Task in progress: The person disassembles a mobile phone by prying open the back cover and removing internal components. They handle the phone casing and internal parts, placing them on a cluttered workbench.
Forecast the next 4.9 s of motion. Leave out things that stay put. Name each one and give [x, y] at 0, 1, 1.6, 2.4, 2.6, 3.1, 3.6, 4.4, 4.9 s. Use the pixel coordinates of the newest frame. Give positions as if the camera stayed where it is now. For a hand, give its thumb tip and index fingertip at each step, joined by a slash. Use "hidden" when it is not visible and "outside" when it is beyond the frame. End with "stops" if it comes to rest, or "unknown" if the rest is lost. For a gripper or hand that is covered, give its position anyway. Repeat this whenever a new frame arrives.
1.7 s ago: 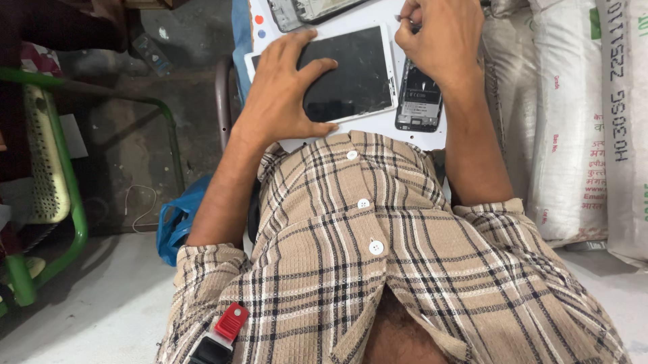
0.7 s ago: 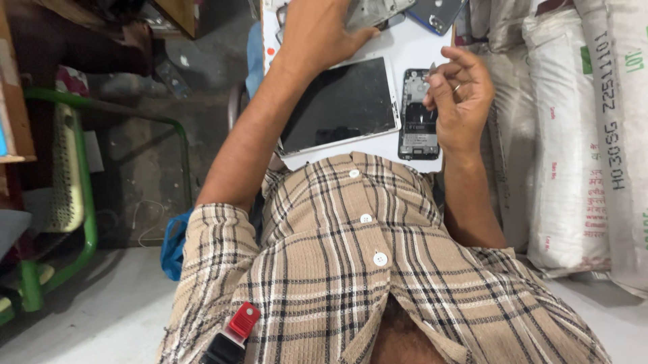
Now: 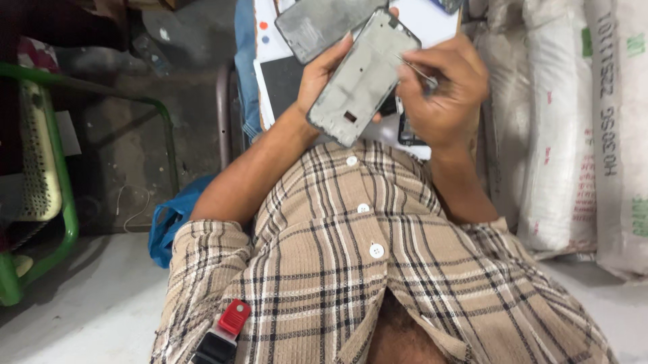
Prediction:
grey metal phone mid-frame: [362, 78] [367, 82] [368, 78] [361, 96] [362, 95] [366, 93] [361, 82] [364, 94] [358, 81]
small thin metal blade: [413, 67] [326, 112] [326, 110] [376, 37] [383, 39] [371, 56] [329, 116] [376, 42] [319, 124]
left hand: [346, 34]/[394, 37] [352, 46]/[378, 59] [351, 44]/[375, 56] [352, 53]/[383, 74] [353, 54]/[385, 79] [357, 53]/[388, 74] [348, 50]/[379, 67] [356, 54]/[384, 71] [346, 48]/[378, 63]
right hand: [407, 68]/[412, 57] [334, 112]/[330, 106] [334, 113]/[334, 105] [381, 44]/[383, 40] [389, 49]/[388, 42] [373, 58]/[377, 54] [335, 120]/[335, 112] [376, 49]/[380, 45] [326, 127]/[325, 122]

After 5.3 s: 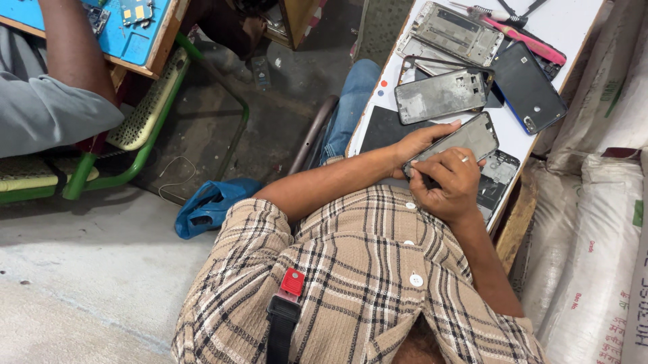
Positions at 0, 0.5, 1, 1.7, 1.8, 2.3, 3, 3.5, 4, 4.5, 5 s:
grey metal phone mid-frame: [453, 150] [455, 154] [452, 161] [453, 163] [453, 164] [453, 165] [449, 163] [450, 147] [450, 148] [451, 152] [450, 153]
small thin metal blade: [411, 166] [432, 157] [468, 137] [491, 128] [494, 128] [496, 130] [467, 140] [403, 167] [401, 170] [406, 174] [404, 178]
left hand: [456, 122]/[474, 145] [458, 125]/[470, 147] [462, 128]/[475, 156] [463, 132]/[474, 163] [465, 133]/[474, 165] [465, 134]/[473, 166] [461, 130]/[472, 157] [451, 121]/[471, 144] stops
right hand: [414, 170]/[417, 168] [433, 160]/[440, 156] [466, 140]/[477, 137] [489, 130]/[498, 133] [493, 130]/[501, 133] [495, 130]/[502, 136] [467, 144]/[474, 143] [407, 170]/[413, 166] [405, 170]/[407, 166] [418, 178]/[409, 173] [417, 182]/[408, 176]

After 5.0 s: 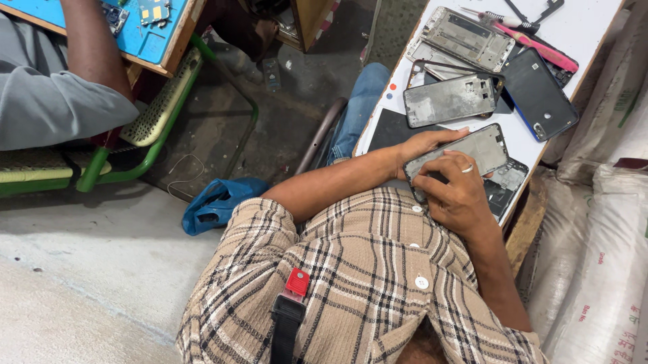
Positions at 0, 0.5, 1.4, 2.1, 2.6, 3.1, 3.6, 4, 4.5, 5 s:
small thin metal blade: [412, 182] [415, 175] [420, 169] [431, 163] [486, 138] [507, 131] [508, 133] [470, 144] [411, 172] [479, 167]
left hand: [462, 131]/[478, 152] [466, 131]/[473, 158] [467, 129]/[478, 156] [464, 135]/[468, 153] [466, 134]/[482, 161] [470, 135]/[488, 165] [470, 135]/[488, 163] [462, 132]/[475, 157] [458, 126]/[478, 146] [459, 124]/[480, 150]
right hand: [425, 187]/[416, 181] [419, 178]/[421, 174] [425, 174]/[423, 167] [436, 168]/[439, 161] [489, 144]/[493, 139] [508, 138]/[513, 134] [509, 140]/[512, 138] [469, 149]/[474, 146] [416, 177]/[417, 170] [478, 169]/[482, 165]

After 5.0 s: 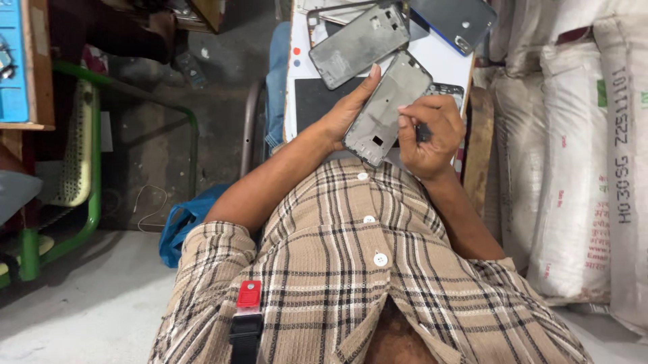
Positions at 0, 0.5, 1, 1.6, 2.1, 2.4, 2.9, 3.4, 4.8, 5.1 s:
grey metal phone mid-frame: [388, 108] [378, 108] [364, 97] [377, 126] [389, 131] [390, 120] [389, 122] [390, 119] [380, 101] [379, 98]
small thin metal blade: [401, 112] [417, 105] [407, 98] [426, 99] [425, 91] [443, 58] [414, 67] [426, 65] [339, 145] [339, 142]
left hand: [371, 70]/[405, 88] [380, 106]/[409, 76] [383, 126]/[365, 43] [358, 87]/[413, 76] [386, 101]/[427, 109] [383, 97]/[415, 75] [388, 96]/[414, 73] [382, 95]/[410, 102] [369, 71]/[403, 70] [366, 68]/[404, 73]
right hand: [401, 115]/[404, 110] [422, 106]/[423, 102] [414, 101]/[415, 96] [432, 100]/[440, 97] [431, 89]/[436, 88] [443, 63]/[443, 61] [423, 78]/[422, 68] [430, 75]/[435, 69] [344, 147]/[344, 141] [344, 146]/[343, 139]

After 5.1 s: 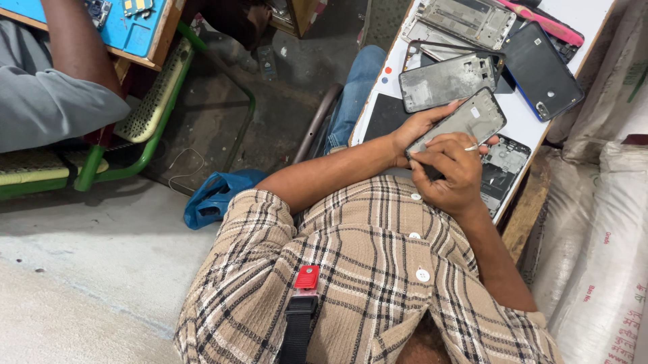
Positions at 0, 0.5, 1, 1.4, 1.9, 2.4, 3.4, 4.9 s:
grey metal phone mid-frame: [457, 131] [457, 144] [463, 147] [471, 156] [481, 157] [473, 150] [454, 141] [448, 142]
small thin metal blade: [411, 158] [469, 123] [509, 101] [504, 100] [522, 101] [495, 104] [466, 107] [441, 114]
left hand: [456, 102]/[488, 116] [461, 112]/[480, 137] [465, 115]/[491, 127] [471, 133]/[492, 99] [468, 150]/[488, 102] [458, 138]/[480, 86] [423, 84]/[475, 93] [430, 94]/[474, 118]
right hand: [414, 163]/[417, 156] [470, 130]/[477, 126] [514, 115]/[516, 107] [507, 107]/[510, 110] [526, 101]/[527, 109] [497, 107]/[500, 108] [469, 110]/[472, 109] [445, 122]/[451, 116]

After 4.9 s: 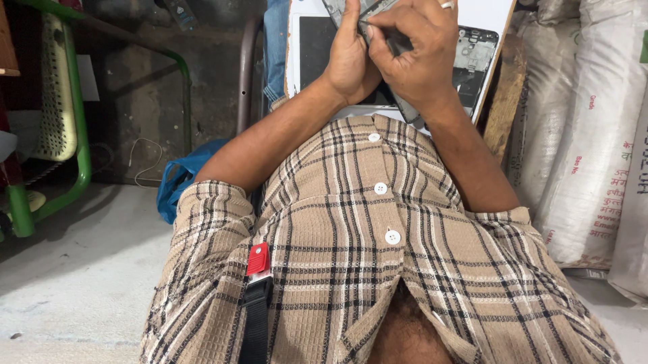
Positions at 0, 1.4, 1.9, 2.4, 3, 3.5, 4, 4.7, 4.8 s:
grey metal phone mid-frame: [390, 56] [409, 66] [404, 57] stops
small thin metal blade: [367, 24] [376, 28] [371, 21] [376, 19] [377, 26] stops
left hand: outside/[413, 12] outside outside outside/[416, 3] outside outside stops
right hand: [375, 32]/[379, 23] [385, 37]/[391, 32] stops

